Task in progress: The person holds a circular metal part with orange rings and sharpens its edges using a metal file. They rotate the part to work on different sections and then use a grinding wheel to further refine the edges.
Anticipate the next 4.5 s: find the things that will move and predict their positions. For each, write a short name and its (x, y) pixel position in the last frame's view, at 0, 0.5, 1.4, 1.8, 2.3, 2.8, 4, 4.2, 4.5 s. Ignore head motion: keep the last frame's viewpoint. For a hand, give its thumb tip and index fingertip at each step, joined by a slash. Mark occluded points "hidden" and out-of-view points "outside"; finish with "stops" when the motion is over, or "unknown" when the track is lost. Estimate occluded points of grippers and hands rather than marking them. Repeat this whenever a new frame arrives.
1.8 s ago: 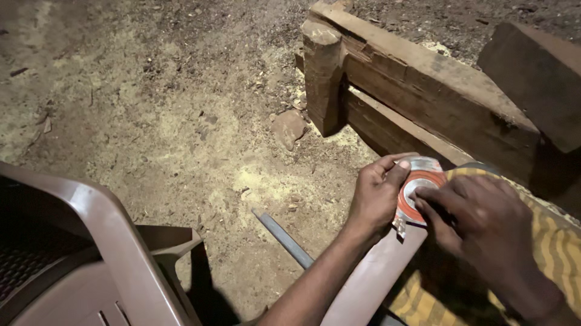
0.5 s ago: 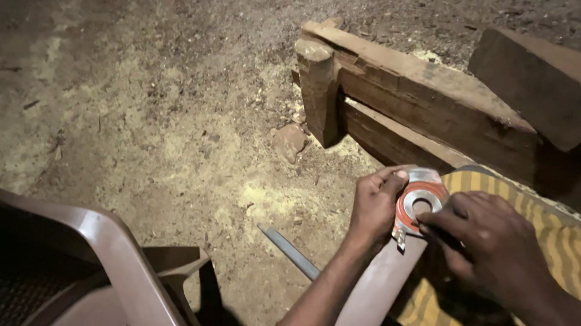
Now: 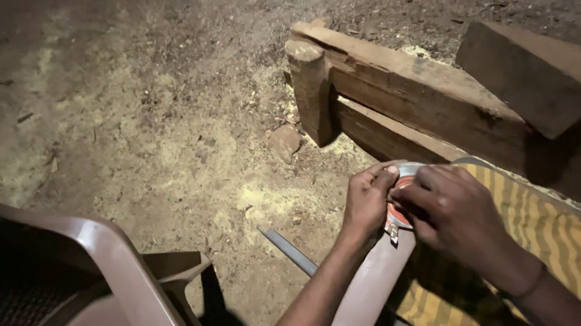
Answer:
circular metal cutter with orange rings: (405, 201) (407, 201) (403, 198) (401, 203) (403, 200) (404, 198) (414, 204) (421, 214) (423, 215)
small folded sandpaper piece: (392, 197) (403, 210) (395, 203) (393, 198) (397, 204) (400, 204) (448, 192) (432, 206) (428, 205)
left hand: (396, 170)/(409, 166) (395, 171)/(408, 167) (391, 173)/(404, 169) (391, 172)/(406, 169) (392, 174)/(405, 169) (391, 167)/(402, 174) (393, 170)/(408, 169) (405, 178)/(417, 177) (411, 179)/(423, 175)
right hand: (422, 228)/(413, 201) (419, 229)/(408, 206) (410, 222)/(403, 198) (400, 212)/(408, 199) (407, 219)/(407, 201) (405, 214)/(407, 198) (460, 202)/(454, 187) (447, 222)/(447, 208) (433, 211)/(441, 202)

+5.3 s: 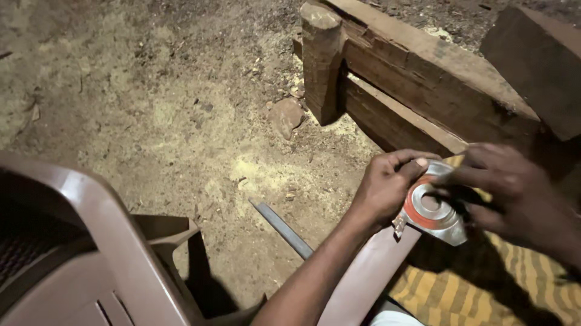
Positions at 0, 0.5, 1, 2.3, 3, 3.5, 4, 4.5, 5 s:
circular metal cutter with orange rings: (430, 202) (425, 207) (429, 204) (426, 203) (421, 209) (411, 204) (414, 215) (411, 201) (408, 205)
small folded sandpaper piece: (431, 188) (414, 185) (436, 193) (437, 189) (408, 194) (420, 209) hidden hidden hidden
left hand: (426, 161)/(439, 160) (424, 162)/(438, 162) (423, 167)/(436, 166) (417, 168)/(431, 166) (421, 163)/(435, 165) (416, 166)/(429, 164) (418, 165)/(433, 164) (416, 168)/(428, 169) (416, 165)/(430, 164)
right hand: (458, 208)/(440, 180) (455, 210)/(433, 180) (456, 204)/(429, 184) (452, 198)/(433, 178) (420, 205)/(415, 192) (437, 218)/(426, 195) (436, 213)/(421, 184) (434, 219)/(422, 199) (431, 218)/(423, 198)

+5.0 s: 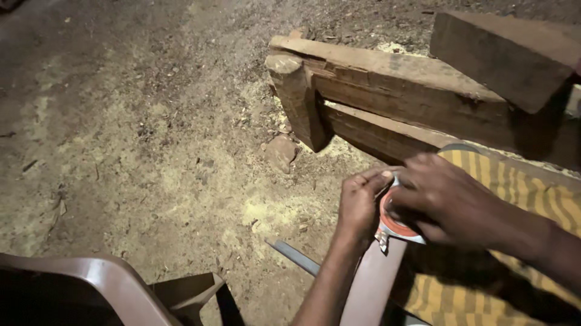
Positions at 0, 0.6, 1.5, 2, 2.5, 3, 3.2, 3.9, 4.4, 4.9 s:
circular metal cutter with orange rings: (392, 214) (395, 220) (400, 212) (406, 208) (405, 206) (399, 211) (404, 205) (400, 213) (402, 212) (394, 207)
small folded sandpaper piece: hidden hidden hidden (419, 173) (415, 196) (388, 194) (401, 195) (385, 201) (387, 195) (393, 212)
right hand: (414, 223)/(398, 206) (419, 220)/(399, 203) (409, 205)/(397, 185) (431, 175)/(426, 168) (420, 208)/(418, 189) (407, 203)/(400, 180) (403, 207)/(400, 189) (411, 204)/(396, 188) (402, 205)/(394, 191) (405, 215)/(392, 198)

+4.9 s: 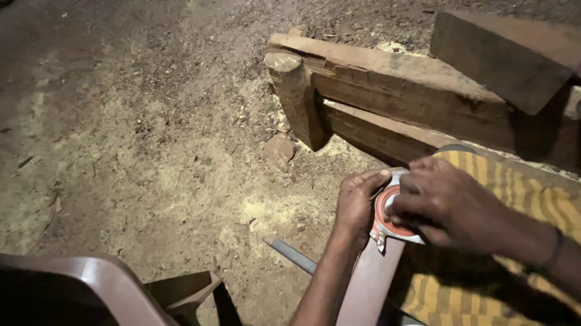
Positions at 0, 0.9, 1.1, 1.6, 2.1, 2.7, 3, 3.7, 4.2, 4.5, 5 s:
circular metal cutter with orange rings: (390, 210) (398, 208) (399, 210) (380, 202) (430, 164) (460, 119) (455, 106) (439, 109) (436, 97) (436, 105) (398, 162)
small folded sandpaper piece: (389, 216) (412, 220) (404, 222) (534, 179) outside hidden hidden hidden hidden hidden hidden
wide chisel with wooden handle and blue collar: hidden hidden hidden hidden (556, 8) (556, 8) (530, 27) hidden hidden hidden hidden
left hand: (381, 177)/(394, 178) (379, 176)/(392, 177) (378, 176)/(391, 179) (361, 166)/(374, 171) (408, 130)/(424, 132) (432, 96)/(446, 92) (420, 90)/(432, 87) (408, 94)/(424, 93) (394, 84)/(425, 78) (379, 89)/(432, 74) (340, 145)/(399, 131)
right hand: (401, 218)/(388, 201) (424, 234)/(416, 217) (419, 228)/(417, 215) (549, 171)/(536, 164) outside (565, 67)/(570, 60) (538, 92)/(544, 87) unknown

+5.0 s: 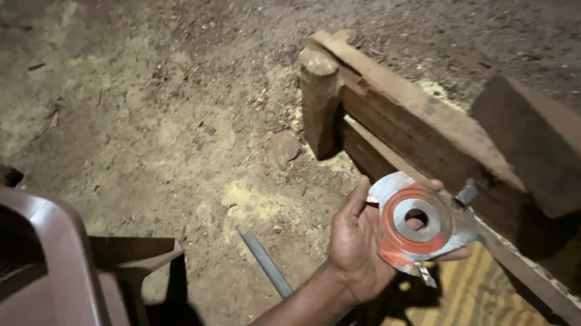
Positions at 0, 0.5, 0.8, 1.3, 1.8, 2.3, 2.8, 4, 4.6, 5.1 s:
circular metal cutter with orange rings: (417, 219) (399, 227) (406, 233) (406, 228) (404, 218) (400, 213) (401, 213) (400, 216) (382, 208) (394, 179)
wide chisel with wooden handle and blue collar: hidden hidden hidden hidden hidden hidden hidden (443, 304) (414, 320) (451, 272)
left hand: (361, 175)/(431, 187) (352, 185)/(412, 190) (355, 182)/(416, 195) (354, 184)/(402, 194) (346, 177)/(403, 184) (338, 178)/(397, 179) (341, 180)/(399, 175) (360, 180)/(406, 180) (327, 176)/(385, 176) (342, 151)/(379, 153)
right hand: (510, 233)/(520, 190) (490, 273)/(505, 221) (491, 297)/(511, 241) (472, 320)/(494, 258) outside/(482, 274) outside/(461, 283) outside/(501, 283) (512, 316)/(491, 266) (461, 284)/(478, 239) (427, 193)/(446, 185)

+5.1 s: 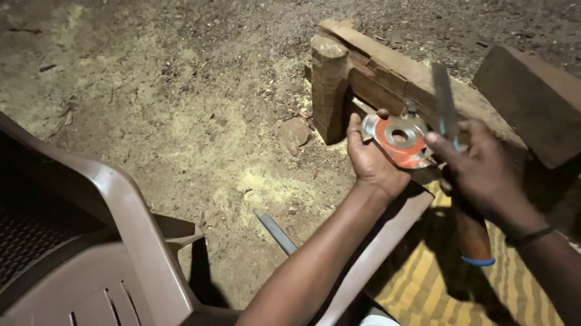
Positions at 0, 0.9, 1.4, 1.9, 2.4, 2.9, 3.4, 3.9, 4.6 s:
circular metal cutter with orange rings: (399, 139) (403, 154) (382, 141) (383, 144) (384, 145) (384, 148) (382, 153) stops
wide chisel with wooden handle and blue collar: (451, 149) (469, 128) (442, 198) (431, 207) (428, 196) (426, 200) (423, 210) (426, 202) (426, 209)
left hand: (352, 119)/(384, 117) (366, 129)/(414, 115) (348, 127)/(375, 107) (350, 131)/(373, 109) (352, 136)/(378, 114) (352, 140)/(374, 117) (350, 142)/(373, 116) (351, 143)/(375, 119) (352, 143)/(379, 122)
right hand: (429, 142)/(444, 138) (442, 131)/(450, 109) (446, 224)/(460, 186) (440, 238)/(444, 197) (431, 231)/(439, 192) (431, 228)/(437, 192) (432, 220)/(437, 181) (434, 225)/(440, 189) (433, 226)/(439, 189)

